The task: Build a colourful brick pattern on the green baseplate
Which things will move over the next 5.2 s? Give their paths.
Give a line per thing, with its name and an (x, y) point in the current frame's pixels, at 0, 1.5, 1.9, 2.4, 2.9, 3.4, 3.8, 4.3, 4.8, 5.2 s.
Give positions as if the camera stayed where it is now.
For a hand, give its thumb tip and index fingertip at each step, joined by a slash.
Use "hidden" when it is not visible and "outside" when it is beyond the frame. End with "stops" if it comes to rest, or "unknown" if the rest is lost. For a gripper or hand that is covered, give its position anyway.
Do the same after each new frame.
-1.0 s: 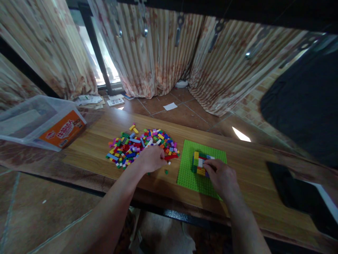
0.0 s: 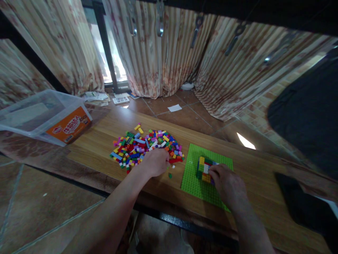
left hand: (167, 163)/(167, 165) (169, 161)/(168, 163) (169, 161)/(167, 163) (167, 161)/(167, 163) (167, 161)/(167, 163) (167, 160)/(167, 163) (167, 161)/(167, 163) (167, 160)/(167, 162) (166, 158)/(166, 162) (174, 157)/(175, 161)
right hand: (211, 170)/(210, 174) (212, 172)/(208, 171) (212, 172)/(209, 172) (212, 173)/(208, 173) (213, 171)/(210, 171) (213, 170)/(212, 170) (212, 169)/(213, 171) (213, 166)/(214, 168) (170, 179)/(166, 179) (187, 170)/(181, 168)

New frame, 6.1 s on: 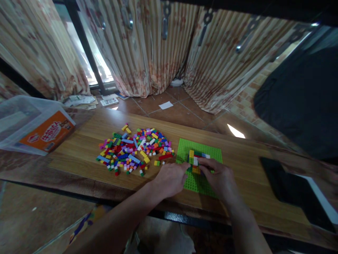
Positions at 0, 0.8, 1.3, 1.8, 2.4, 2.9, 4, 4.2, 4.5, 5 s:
left hand: (186, 176)/(190, 168) (184, 177)/(186, 174) (185, 178)/(186, 174) (185, 177)/(186, 174) (185, 177)/(186, 172) (190, 177)/(198, 164) (188, 201)/(189, 176) unknown
right hand: (201, 165)/(197, 161) (206, 162)/(205, 157) (202, 163)/(203, 157) (201, 163)/(201, 155) (203, 161)/(202, 155) (214, 158)/(210, 156) (195, 161)/(200, 151) (192, 164)/(201, 151) (193, 167)/(200, 154) (195, 173)/(200, 157)

